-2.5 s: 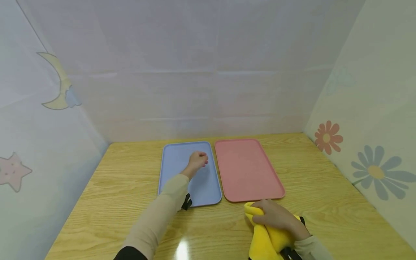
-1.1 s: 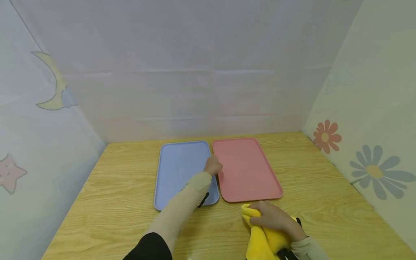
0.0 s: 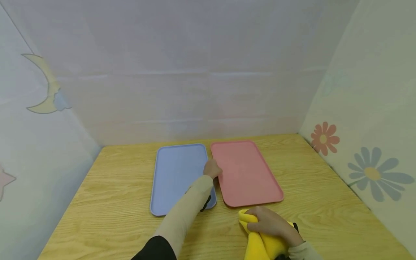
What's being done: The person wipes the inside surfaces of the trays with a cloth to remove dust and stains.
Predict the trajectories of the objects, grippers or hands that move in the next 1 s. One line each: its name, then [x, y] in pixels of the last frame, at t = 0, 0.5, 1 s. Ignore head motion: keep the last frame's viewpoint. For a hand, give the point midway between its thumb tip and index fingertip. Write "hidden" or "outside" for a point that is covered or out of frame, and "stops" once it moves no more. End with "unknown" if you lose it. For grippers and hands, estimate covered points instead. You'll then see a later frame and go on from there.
left hand: [222, 171] [222, 165] [221, 161]

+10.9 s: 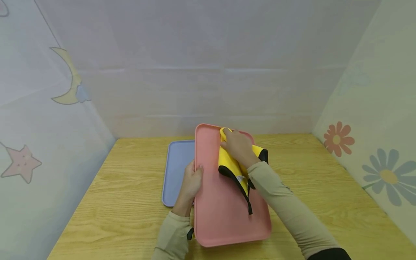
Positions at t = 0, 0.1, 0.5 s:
yellow cloth with black trim: hidden [241, 162] [251, 164]

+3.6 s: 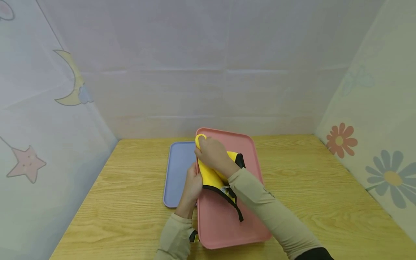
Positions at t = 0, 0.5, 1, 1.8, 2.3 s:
yellow cloth with black trim: [216, 169] [223, 168] [235, 165] [253, 165] [251, 168]
left hand: [212, 163] [209, 164] [205, 163] stops
right hand: [203, 147] [209, 147] [223, 144] [243, 146] [242, 144]

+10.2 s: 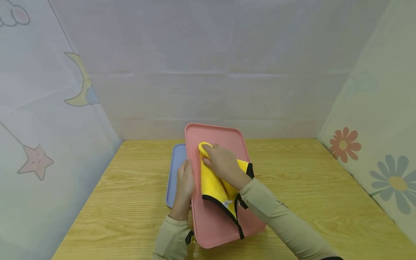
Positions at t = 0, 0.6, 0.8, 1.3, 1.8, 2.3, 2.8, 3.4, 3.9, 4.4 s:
yellow cloth with black trim: [223, 179] [238, 179] [242, 179] [251, 180] [252, 182] [250, 183] [244, 184] [228, 186] [217, 188] [216, 189]
right hand: [207, 155] [224, 154] [228, 155] [239, 159] [241, 158] [240, 157] [232, 157] [214, 160] [200, 165] [199, 165]

